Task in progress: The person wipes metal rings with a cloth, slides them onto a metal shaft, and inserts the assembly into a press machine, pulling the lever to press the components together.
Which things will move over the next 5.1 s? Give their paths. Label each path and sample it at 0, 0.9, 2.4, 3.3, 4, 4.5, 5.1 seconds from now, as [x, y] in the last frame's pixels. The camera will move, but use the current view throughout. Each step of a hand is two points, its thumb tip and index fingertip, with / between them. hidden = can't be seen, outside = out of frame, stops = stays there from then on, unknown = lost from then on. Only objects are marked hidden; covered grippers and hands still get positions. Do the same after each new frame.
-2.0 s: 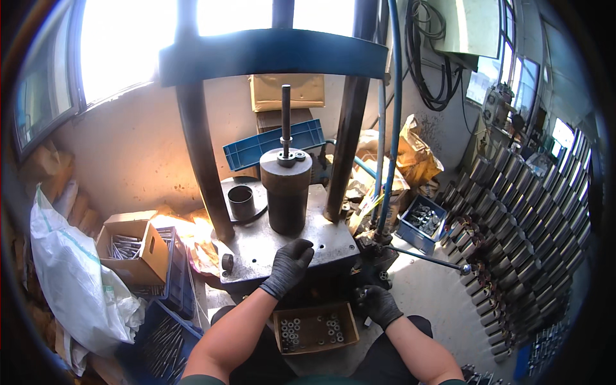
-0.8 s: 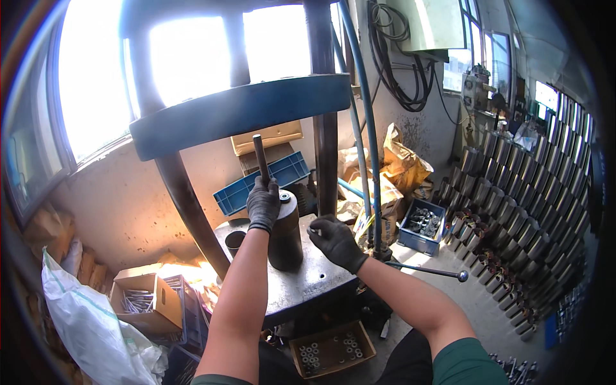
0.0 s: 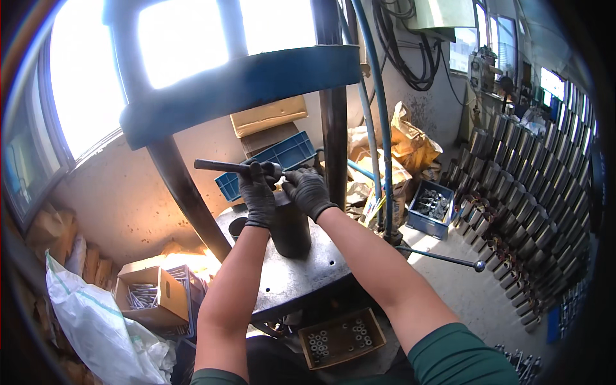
steel rotor shaft: [269, 171] [282, 167] stops
dark metal sleeve tube: [223, 167] [265, 130] [270, 119] stops
press lever with ball knob: [443, 258] [427, 254] [428, 256] [431, 264] [432, 264] [438, 243] [437, 259]
left hand: [254, 161]/[257, 164] [284, 143]/[281, 146] stops
right hand: [286, 185]/[286, 174] [438, 262]/[438, 252] [443, 273]/[437, 258] [451, 288]/[447, 285] [451, 290]/[446, 285] [460, 213]/[457, 207] [462, 271]/[455, 258]

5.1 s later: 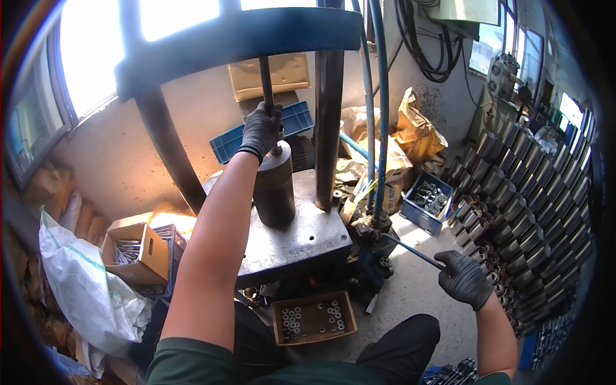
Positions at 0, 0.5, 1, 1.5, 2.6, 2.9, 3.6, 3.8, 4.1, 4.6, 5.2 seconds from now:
steel rotor shaft: [275, 136] [274, 136] [274, 136] [274, 136] [279, 138] [208, 128] hidden hidden hidden [277, 284] [292, 301]
dark metal sleeve tube: [267, 86] [265, 88] [264, 89] [265, 91] [270, 89] [192, 79] hidden hidden hidden hidden [282, 245]
press lever with ball knob: [420, 254] [415, 253] [416, 260] [416, 263] [425, 251] hidden hidden hidden hidden hidden [433, 255]
left hand: [279, 105]/[275, 111] [278, 107]/[274, 112] [278, 107]/[274, 112] [278, 108]/[275, 114] [284, 116]/[280, 114] [206, 103]/[209, 96] unknown
right hand: [444, 273]/[440, 257] [429, 280]/[424, 271] [429, 297]/[425, 289] [430, 303]/[427, 299] [442, 258]/[444, 253] [396, 134]/[402, 142] [398, 152]/[405, 141] [433, 190]/[431, 194] [405, 210]/[414, 205] [319, 296]/[319, 288] [310, 302]/[303, 298]

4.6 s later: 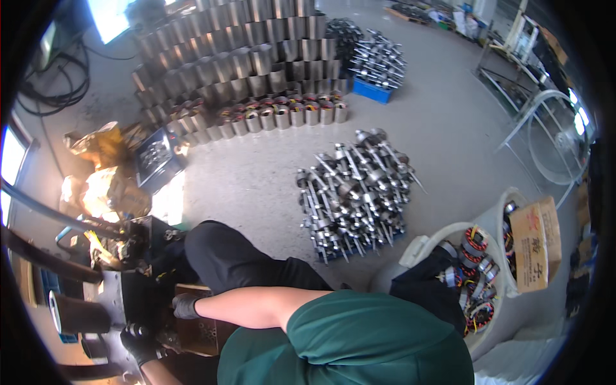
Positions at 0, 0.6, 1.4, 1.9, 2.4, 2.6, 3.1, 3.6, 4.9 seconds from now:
steel rotor shaft: [166, 340] [171, 337] [189, 325] [193, 323] stops
left hand: [126, 331]/[130, 330] [139, 326]/[155, 328] [190, 327]/[187, 322] [192, 329]/[184, 318] [194, 327]/[183, 315] [194, 328]/[185, 316] [191, 326]/[186, 317] stops
right hand: [172, 313]/[168, 309] [179, 321]/[179, 323] [191, 321]/[194, 330] [192, 325]/[194, 329] [194, 328]/[196, 328] [196, 329]/[198, 329] [201, 328]/[202, 330] [194, 324]/[200, 333] [196, 324]/[202, 332]

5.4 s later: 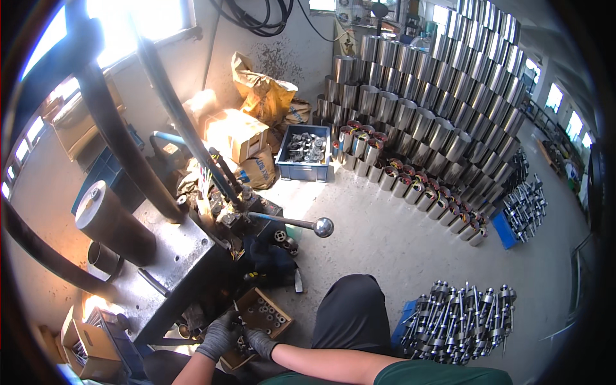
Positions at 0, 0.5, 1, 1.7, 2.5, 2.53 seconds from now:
steel rotor shaft: [241, 327] [242, 334] [240, 333] [227, 313] [510, 280] [511, 287]
left hand: [241, 325]/[240, 314] [244, 330]/[241, 318] [244, 328]/[240, 319] [232, 310]/[230, 305] [263, 335]/[263, 326] [264, 336]/[264, 327]
right hand: [238, 324]/[236, 332] [239, 325]/[238, 333] [239, 328]/[241, 334] [232, 311]/[234, 313] [507, 282]/[505, 282] [509, 291]/[510, 287]

